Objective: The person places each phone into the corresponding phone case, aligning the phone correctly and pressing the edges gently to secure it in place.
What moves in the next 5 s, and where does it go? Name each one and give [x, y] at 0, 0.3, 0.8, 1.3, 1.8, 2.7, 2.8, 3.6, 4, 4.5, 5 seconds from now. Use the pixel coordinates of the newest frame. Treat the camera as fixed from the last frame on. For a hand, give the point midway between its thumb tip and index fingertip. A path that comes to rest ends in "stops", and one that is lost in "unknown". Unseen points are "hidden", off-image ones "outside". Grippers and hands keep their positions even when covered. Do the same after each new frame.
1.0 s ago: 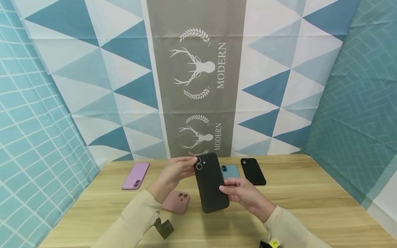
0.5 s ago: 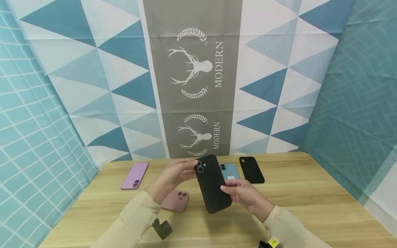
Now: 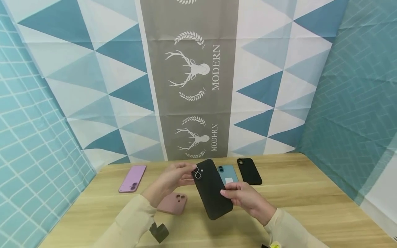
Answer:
phone in black case: [212, 189] [212, 190] [209, 192] [207, 197] [216, 193] [215, 194] [221, 198] [272, 212] [279, 212] [281, 215] [283, 216]
left hand: [193, 169] [192, 171] [194, 173] [196, 186] [201, 184] [199, 181] [194, 182] [181, 190] [179, 190] [181, 194] [182, 194]
right hand: [218, 192] [219, 191] [216, 191] [214, 196] [209, 192] [209, 196] [214, 201] [265, 216] [273, 215] [276, 220] [265, 204]

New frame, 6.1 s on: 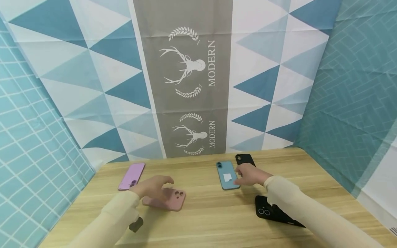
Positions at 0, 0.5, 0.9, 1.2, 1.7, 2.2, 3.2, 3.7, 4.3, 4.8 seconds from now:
blue phone with white sticker: [228, 175] [228, 175] [228, 175] [228, 175] [228, 175] [228, 175] [220, 176] [221, 177] [222, 180] [222, 184]
right hand: [232, 179] [230, 182] [229, 179] [227, 179] [223, 178] [221, 180] [217, 178] [220, 179] [226, 173] [225, 177]

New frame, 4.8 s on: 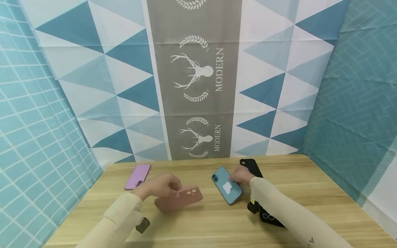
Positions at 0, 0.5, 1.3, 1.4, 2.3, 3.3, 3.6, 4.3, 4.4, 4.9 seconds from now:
pink phone case: [179, 199] [188, 194] [200, 185] [200, 184] [203, 177] [204, 172] [204, 172] [205, 168] stops
blue phone with white sticker: [227, 185] [223, 194] [216, 176] [215, 176] [212, 166] [215, 160] [214, 160] [211, 167] [212, 166] [208, 169]
left hand: [175, 197] [183, 192] [190, 182] [190, 179] [191, 172] [191, 167] [192, 166] [193, 161] stops
right hand: [230, 179] [223, 189] [220, 174] [219, 173] [214, 167] [217, 162] [217, 161] [213, 166] stops

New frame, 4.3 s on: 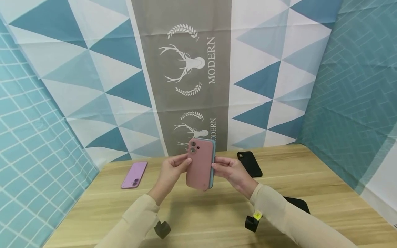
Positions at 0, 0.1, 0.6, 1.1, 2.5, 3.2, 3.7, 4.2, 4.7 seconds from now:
left hand: [187, 159] [187, 159] [190, 160] [189, 165] [187, 168] [189, 169] [196, 181] [196, 179] [196, 183]
right hand: [208, 163] [208, 163] [209, 163] [207, 168] [205, 172] [205, 171] [204, 170] [203, 174] [203, 184]

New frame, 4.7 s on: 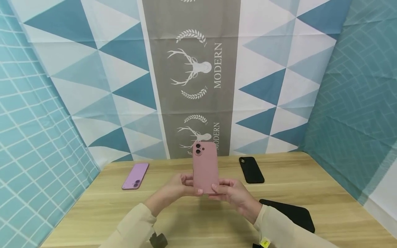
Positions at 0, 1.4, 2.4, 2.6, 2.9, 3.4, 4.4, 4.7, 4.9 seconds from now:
pink phone case: [205, 167] [203, 177] [206, 184] [206, 186] [209, 190] [211, 188] [210, 193] stops
left hand: [200, 186] [195, 173] [196, 174] [196, 175] [199, 179] [202, 176] stops
right hand: [207, 187] [209, 173] [208, 178] [207, 177] [209, 171] [212, 172] [212, 168] stops

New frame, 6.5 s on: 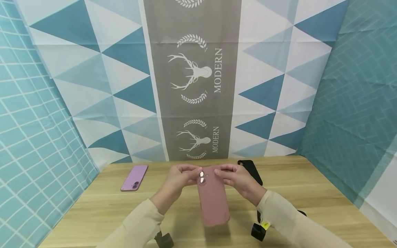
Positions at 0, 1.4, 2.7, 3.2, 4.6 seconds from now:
pink phone case: [213, 196] [213, 180] [229, 210] [230, 214] [230, 214]
left hand: [198, 171] [193, 170] [182, 172] [183, 172] [182, 177]
right hand: [212, 172] [208, 182] [224, 214] [225, 217] [246, 177]

